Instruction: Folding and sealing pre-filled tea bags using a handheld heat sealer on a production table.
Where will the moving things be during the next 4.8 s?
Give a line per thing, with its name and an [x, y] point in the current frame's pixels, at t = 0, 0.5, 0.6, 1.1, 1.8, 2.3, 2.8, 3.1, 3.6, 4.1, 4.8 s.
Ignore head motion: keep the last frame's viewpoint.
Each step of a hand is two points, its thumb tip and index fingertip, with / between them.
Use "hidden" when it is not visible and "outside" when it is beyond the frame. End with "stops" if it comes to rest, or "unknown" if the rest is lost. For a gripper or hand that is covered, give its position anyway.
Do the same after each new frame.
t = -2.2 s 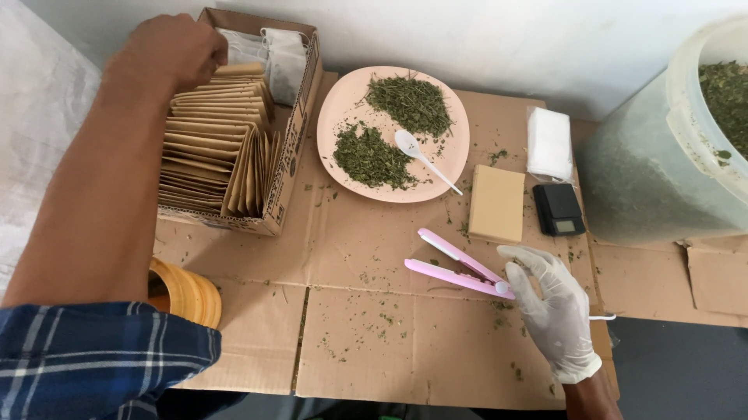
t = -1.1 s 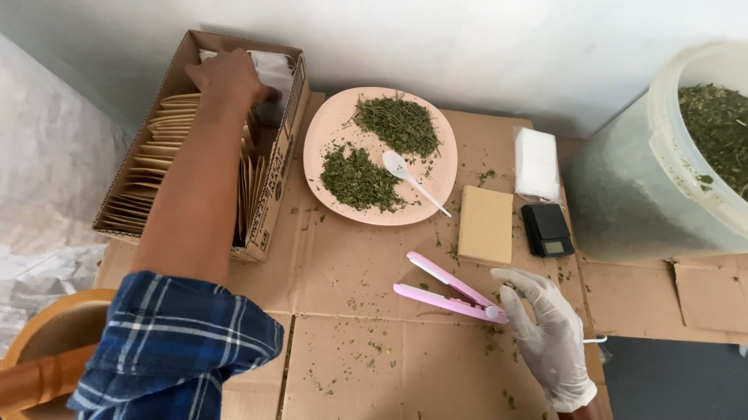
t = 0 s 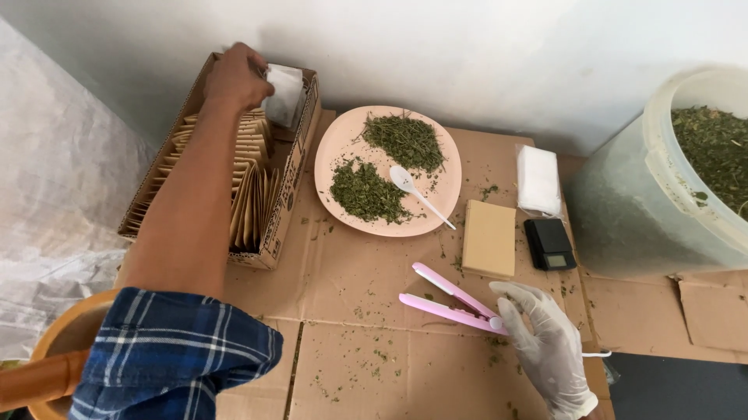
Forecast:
pink handheld heat sealer: [457, 302] [457, 302] [457, 302] [457, 302] [457, 302] [457, 302] [457, 302] [457, 302] [457, 302] [457, 302] [502, 303]
white tea bag with string: hidden hidden hidden hidden [490, 243] [497, 296] [488, 308] [472, 308] [447, 298] [409, 278] [411, 291]
left hand: [273, 94]/[261, 65] [264, 62]/[259, 46] [267, 60]/[257, 48] [258, 41]/outside [460, 223]/[478, 183] [453, 278]/[444, 265] [474, 343]/[492, 289] [465, 324]/[472, 268] [434, 295]/[436, 253] [399, 274]/[413, 233] [403, 300]/[420, 246]
right hand: [504, 304]/[496, 288] [500, 306]/[492, 289] [500, 306]/[492, 290] [501, 307]/[492, 291] [524, 300]/[480, 286] [507, 286]/[503, 276] [488, 288]/[487, 281] [475, 294]/[475, 288] [480, 292]/[484, 268] [454, 328]/[469, 282] [488, 328]/[500, 278]

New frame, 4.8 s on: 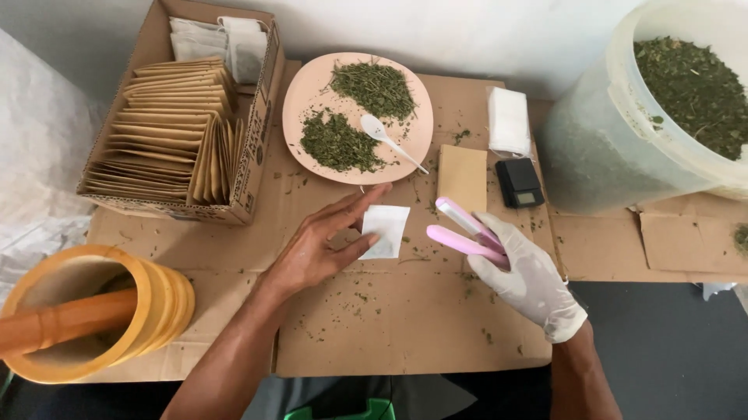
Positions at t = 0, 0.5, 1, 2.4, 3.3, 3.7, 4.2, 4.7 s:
pink handheld heat sealer: [472, 237] [451, 254] [442, 253] [472, 231] [452, 243] [461, 243] [482, 240] [462, 246]
white tea bag with string: [383, 231] [411, 263] [412, 265] [422, 266] [416, 268] [421, 266] [438, 259] [427, 267]
left hand: [377, 241]/[389, 185] [398, 266]/[421, 214] [402, 270]/[425, 217] [409, 270]/[406, 201] [406, 247]/[412, 218] [390, 235]/[407, 226] [401, 251]/[410, 250] [414, 272]/[417, 236]
right hand: [461, 263]/[472, 218] [435, 271]/[442, 235] [432, 270]/[438, 240] [431, 261]/[444, 237] [422, 269]/[431, 218] [434, 268]/[450, 219] [451, 262]/[472, 215] [437, 265]/[451, 211]

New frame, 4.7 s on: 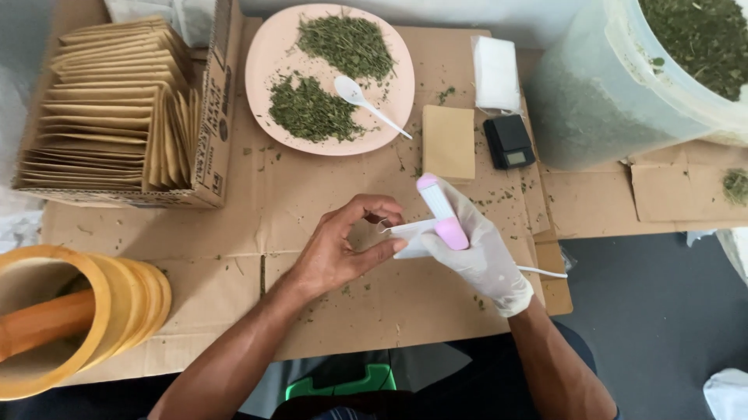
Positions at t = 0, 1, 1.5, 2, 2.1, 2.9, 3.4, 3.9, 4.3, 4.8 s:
pink handheld heat sealer: [445, 218] [443, 218] [448, 212] [457, 209] [459, 209] [482, 211] [489, 214] [484, 217] [475, 221] [467, 226]
left hand: [399, 246]/[400, 208] [393, 232]/[399, 222] [395, 232]/[400, 227] [393, 230]/[396, 230] [394, 230]/[397, 230] [387, 239]/[397, 203] [381, 232]/[390, 215] [379, 234]/[393, 226] [393, 247]/[398, 230] [390, 244]/[399, 232]
right hand: [423, 237]/[436, 178] [418, 243]/[426, 188] [420, 231]/[427, 193] [421, 226]/[431, 219] [419, 225]/[430, 220] [432, 221]/[439, 215] [442, 227]/[447, 216] [439, 223]/[445, 214] [435, 227]/[440, 218] [428, 230]/[436, 212]

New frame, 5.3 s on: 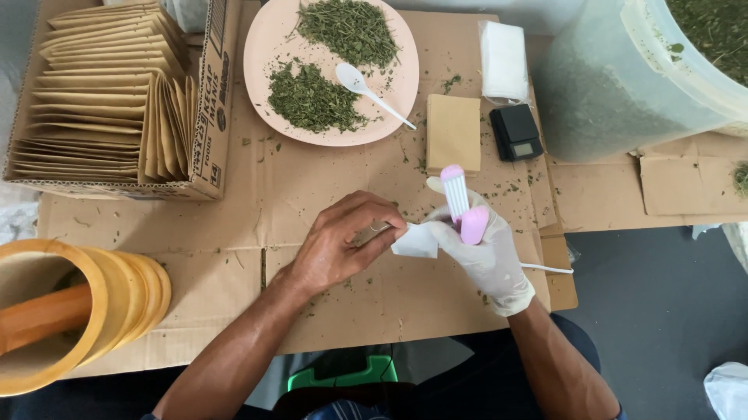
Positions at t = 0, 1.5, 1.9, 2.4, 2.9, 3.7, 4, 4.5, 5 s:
pink handheld heat sealer: [465, 212] [468, 208] [485, 199] [470, 193] [441, 230] [435, 229] stops
white tea bag with string: [415, 241] [412, 233] [420, 220] [404, 213] [404, 226] stops
left hand: [396, 232]/[404, 223] [397, 224]/[399, 215] [394, 230]/[395, 184] [383, 216]/[387, 209] [387, 225]/[394, 219] [382, 215]/[396, 213] [379, 206]/[390, 209] [373, 200]/[384, 207] [373, 199]/[384, 207]
right hand: [425, 226]/[436, 204] [425, 228]/[435, 212] [435, 217]/[449, 205] [442, 231]/[459, 175] [433, 249]/[434, 216] [434, 243]/[437, 220] [430, 243]/[436, 219] stops

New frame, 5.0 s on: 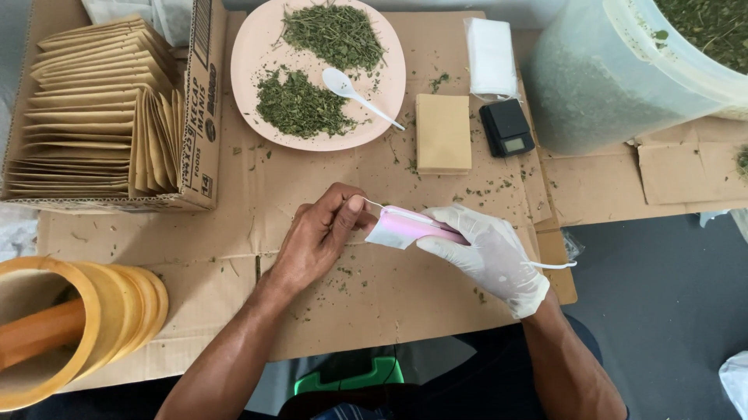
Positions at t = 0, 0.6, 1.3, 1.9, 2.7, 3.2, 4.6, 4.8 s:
right hand: [418, 243]/[426, 216] [417, 242]/[426, 215] [417, 240]/[425, 215] [418, 241]/[426, 215] [418, 241]/[426, 214] [419, 237]/[426, 212] [411, 230]/[421, 206] [410, 228]/[421, 205]

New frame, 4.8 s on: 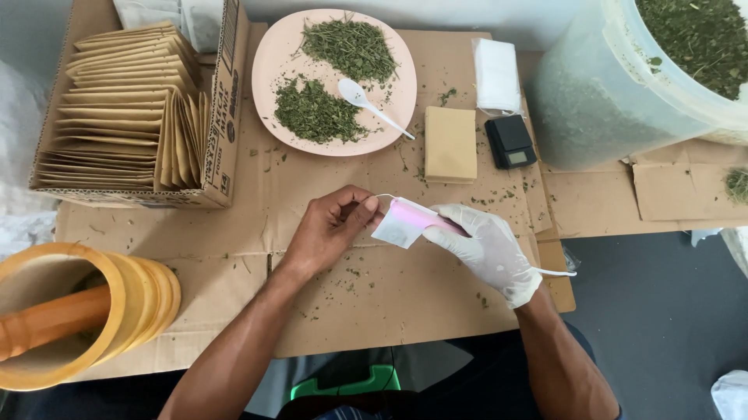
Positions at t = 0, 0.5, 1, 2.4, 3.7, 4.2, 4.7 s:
left hand: [375, 201]/[382, 210] [370, 200]/[380, 207] [365, 194]/[378, 204] [362, 193]/[376, 202] [383, 215]/[380, 209] stops
right hand: [419, 231]/[429, 210] [418, 229]/[428, 209] [418, 226]/[427, 209] [421, 226]/[416, 226] [414, 225]/[423, 205] stops

